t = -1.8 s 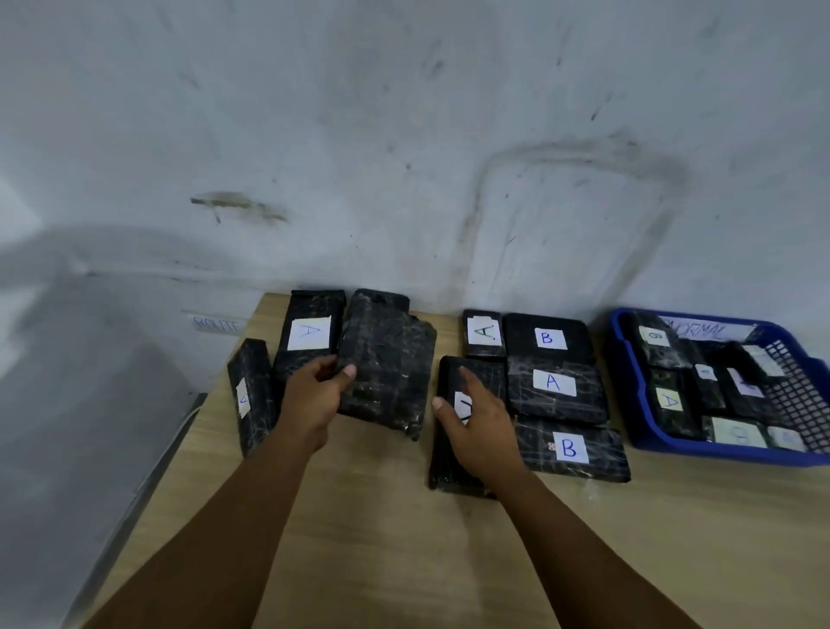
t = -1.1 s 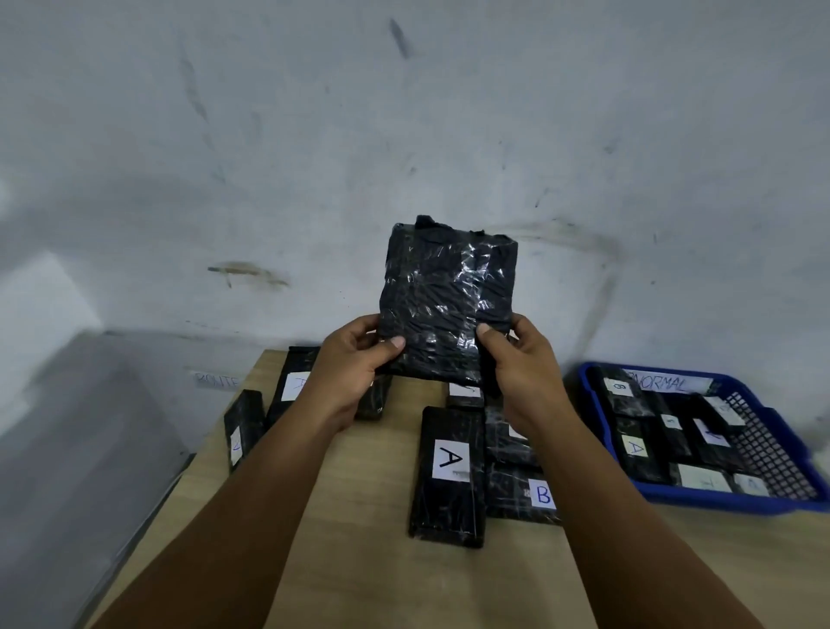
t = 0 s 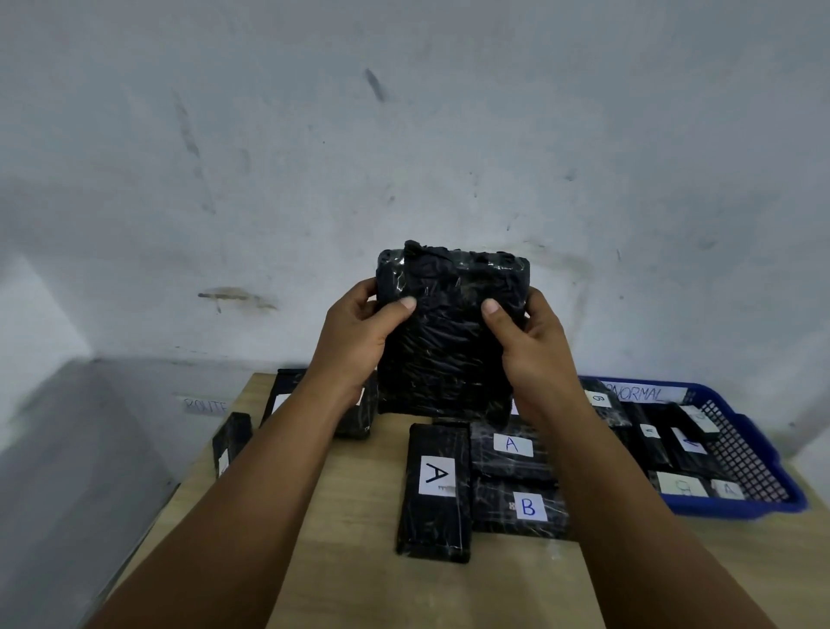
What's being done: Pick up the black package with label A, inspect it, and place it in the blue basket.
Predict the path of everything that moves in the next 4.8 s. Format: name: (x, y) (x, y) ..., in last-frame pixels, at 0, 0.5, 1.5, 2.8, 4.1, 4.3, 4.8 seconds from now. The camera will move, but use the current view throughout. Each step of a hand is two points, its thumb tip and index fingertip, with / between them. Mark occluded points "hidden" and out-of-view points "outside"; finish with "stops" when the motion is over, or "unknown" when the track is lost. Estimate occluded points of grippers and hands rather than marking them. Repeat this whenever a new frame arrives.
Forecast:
wide flat black package labeled A: (450, 331) (448, 316) (451, 303) (441, 362) (450, 309) (450, 298) (434, 341)
left hand: (407, 301)/(405, 282) (408, 304)/(405, 271) (426, 311)/(383, 293) (401, 327)/(398, 305) (413, 338)/(384, 303) (403, 330)/(404, 327) (403, 343)/(402, 331)
right hand: (484, 301)/(486, 291) (508, 279)/(491, 290) (494, 326)/(521, 300) (476, 339)/(475, 335) (502, 359)/(500, 339) (488, 374)/(484, 346) (472, 363)/(468, 354)

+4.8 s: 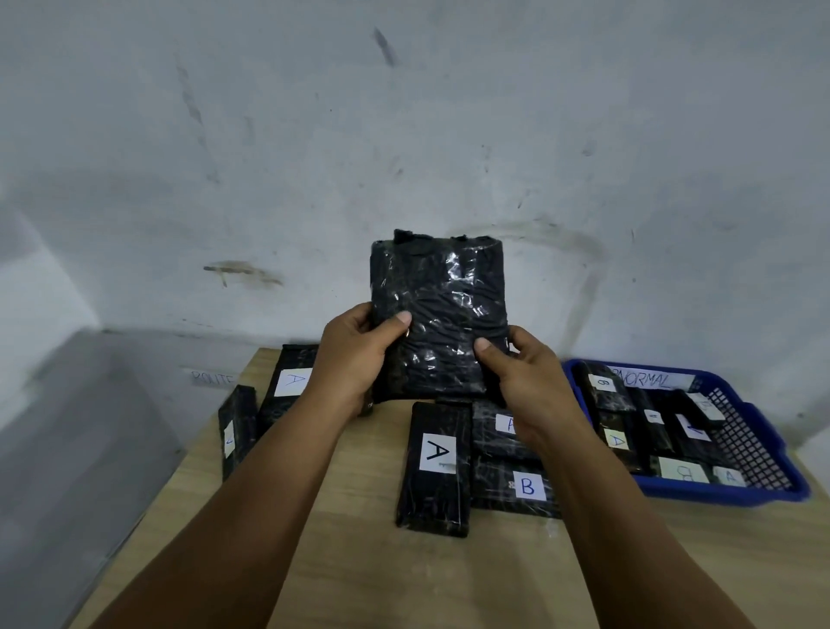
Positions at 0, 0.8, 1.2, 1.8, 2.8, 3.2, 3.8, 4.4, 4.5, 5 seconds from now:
wide flat black package labeled A: (438, 318) (442, 351) (446, 348) (449, 312) (428, 304) (450, 325) (445, 328) (451, 330) (458, 323) (450, 297)
left hand: (407, 319)/(406, 308) (413, 312)/(409, 292) (411, 288)/(413, 292) (448, 339)/(435, 298) (388, 310)/(376, 310) (400, 318)/(396, 312) (393, 283)/(396, 303) (416, 297)/(401, 309) (424, 303)/(405, 310) (402, 304)/(382, 277)
right hand: (476, 341)/(472, 332) (475, 319)/(478, 315) (479, 317)/(480, 307) (480, 307)/(482, 308) (478, 353)/(496, 300) (491, 326)/(492, 315) (494, 316)/(498, 301) (498, 293)/(504, 301) (499, 288)/(517, 291) (501, 323)/(529, 301)

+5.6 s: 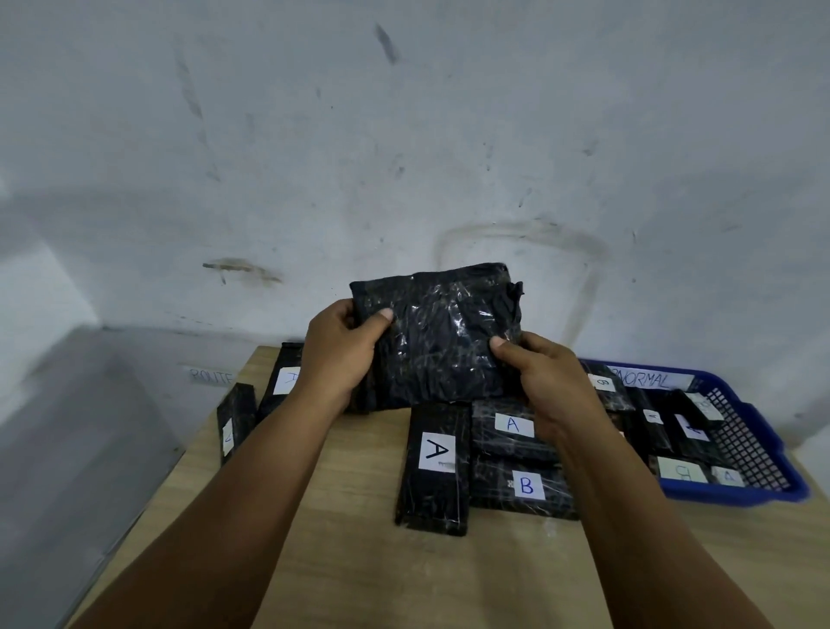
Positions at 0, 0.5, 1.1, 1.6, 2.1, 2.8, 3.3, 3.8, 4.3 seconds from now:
wide flat black package labeled A: (438, 337) (455, 367) (463, 339) (482, 350) (527, 422) (710, 418) (671, 418) stops
left hand: (389, 309)/(387, 306) (399, 317)/(397, 303) (418, 342)/(408, 304) (418, 366)/(419, 357) (483, 408)/(485, 397) (577, 430)/(571, 418) (562, 436)/(556, 420) (539, 461)/(525, 438) (347, 456)/(341, 445)
right hand: (490, 342)/(484, 341) (508, 330)/(503, 326) (529, 351)/(523, 342) (536, 374)/(530, 371) (590, 418)/(589, 416) (745, 445)/(761, 439) (648, 431)/(663, 423) (641, 420)/(657, 419) (432, 453)/(440, 441)

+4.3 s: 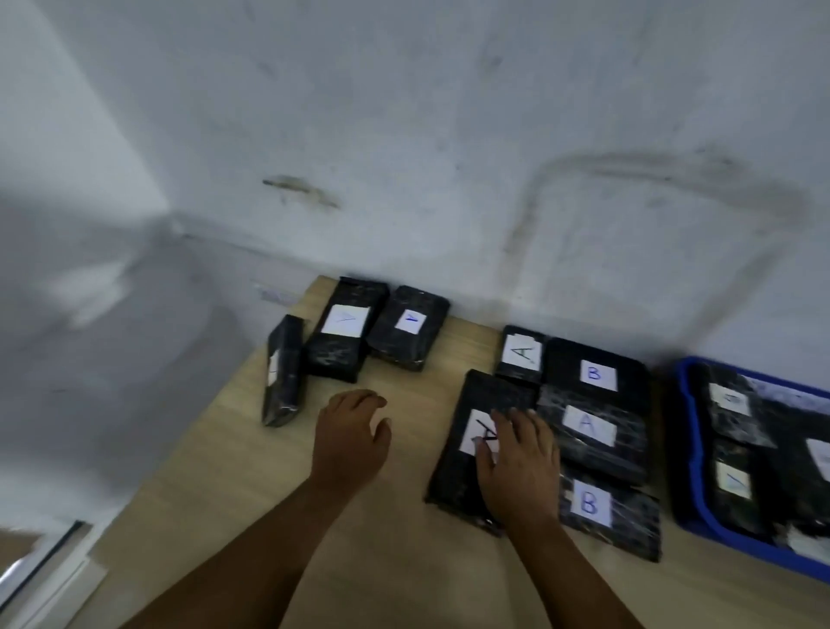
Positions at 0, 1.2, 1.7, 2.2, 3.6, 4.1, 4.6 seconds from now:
narrow black box package labeled A: (283, 368) (373, 235) (545, 151) (578, 82) (578, 109) (571, 133) (554, 145)
left hand: (383, 422)/(380, 407) (342, 300)/(314, 189) (457, 207)/(426, 81) (505, 83)/(473, 17) (510, 74)/(496, 79) (566, 99)/(472, 90) (468, 104)/(446, 101)
right hand: (479, 441)/(492, 426) (441, 309)/(463, 287) (634, 162)/(685, 134) (668, 118)/(776, 41) (720, 63)/(710, 67) (627, 107)/(741, 87) (655, 119)/(738, 97)

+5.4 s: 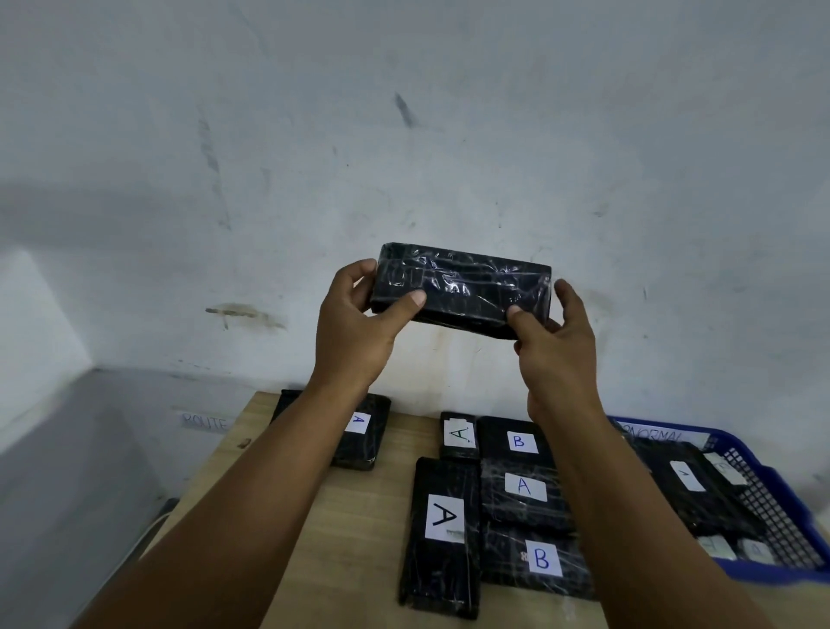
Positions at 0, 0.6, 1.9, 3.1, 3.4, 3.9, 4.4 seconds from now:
narrow black box package labeled A: (462, 289) (460, 305) (455, 316) (484, 328) (452, 289) (463, 304) (465, 333)
left hand: (417, 296)/(378, 266) (425, 305)/(383, 270) (428, 300)/(373, 290) (437, 377)/(438, 372) (440, 340)/(431, 345) (439, 342)/(440, 328) (440, 342)/(443, 323)
right hand: (513, 305)/(553, 276) (493, 317)/(534, 285) (481, 305)/(523, 290) (531, 285)/(532, 277) (469, 328)/(484, 316) (480, 329)/(473, 324) (482, 320)/(477, 310)

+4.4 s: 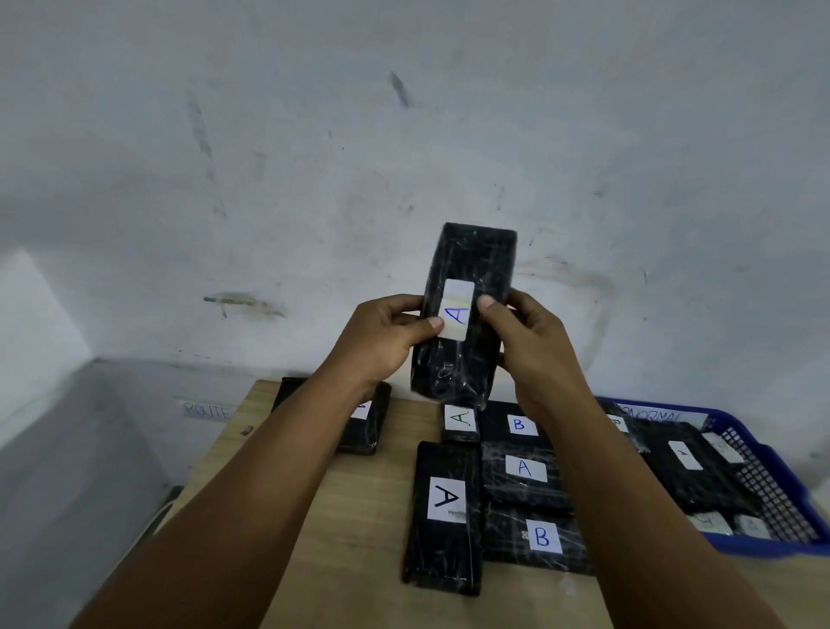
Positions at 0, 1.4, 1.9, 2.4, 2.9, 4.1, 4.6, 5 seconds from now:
narrow black box package labeled A: (464, 315) (454, 295) (455, 292) (450, 332) (453, 351) (463, 331) (461, 362) (506, 418)
left hand: (439, 324)/(443, 305) (440, 295)/(448, 280) (432, 310)/(436, 298) (435, 321)/(431, 304) (435, 304)/(433, 294) (446, 316)/(428, 308) (433, 324)/(443, 356) (474, 401)/(474, 405)
right hand: (481, 301)/(476, 292) (489, 281)/(491, 277) (480, 306)/(480, 312) (474, 319)/(465, 321) (470, 316)/(474, 302) (486, 345)/(497, 323) (463, 360)/(483, 341) (489, 429)/(528, 410)

